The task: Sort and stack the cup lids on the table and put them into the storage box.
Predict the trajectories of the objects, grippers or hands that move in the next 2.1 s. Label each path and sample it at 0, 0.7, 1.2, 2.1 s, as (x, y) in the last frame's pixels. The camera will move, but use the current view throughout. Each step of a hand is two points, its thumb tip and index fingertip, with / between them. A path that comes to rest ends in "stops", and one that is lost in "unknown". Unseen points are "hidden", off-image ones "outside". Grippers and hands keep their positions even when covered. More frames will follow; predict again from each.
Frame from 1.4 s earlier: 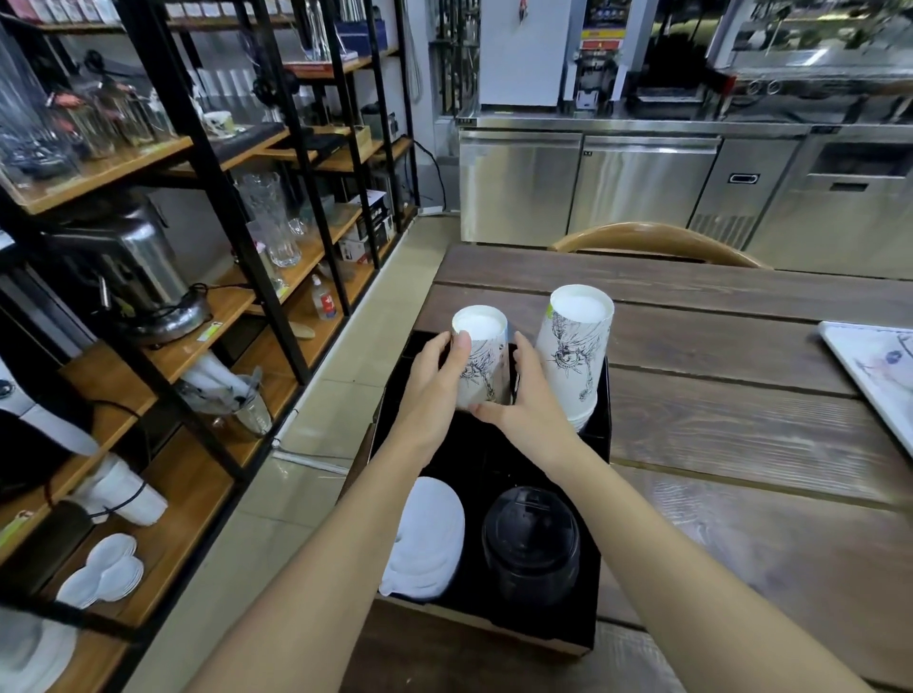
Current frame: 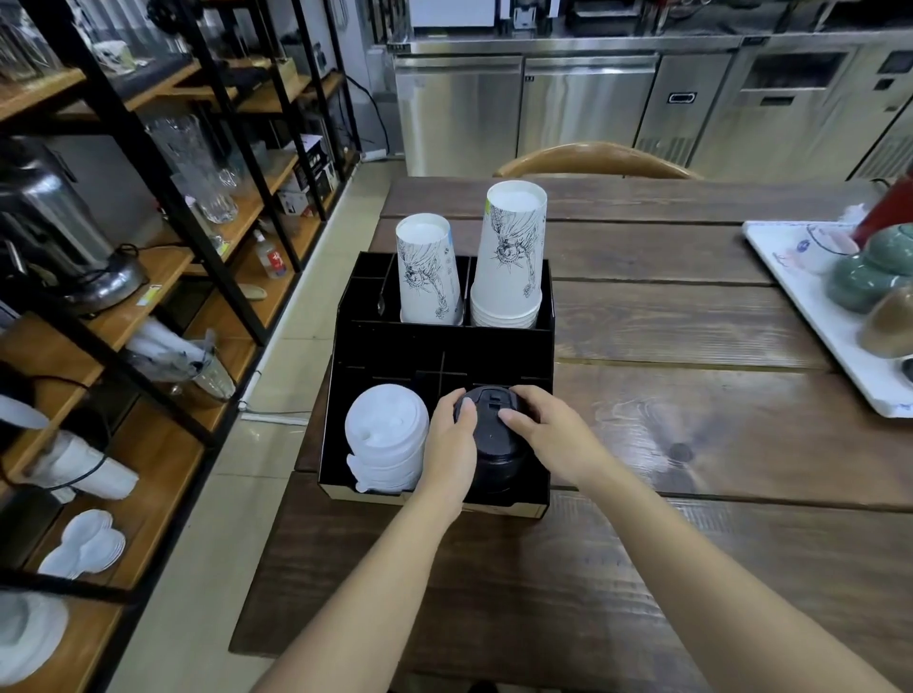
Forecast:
left hand: (466, 397)/(466, 382) (466, 388)/(461, 374) (354, 408)/(344, 394) (363, 419)/(364, 418)
right hand: (501, 406)/(500, 387) (491, 402)/(496, 389) (415, 392)/(415, 368) (403, 411)/(401, 391)

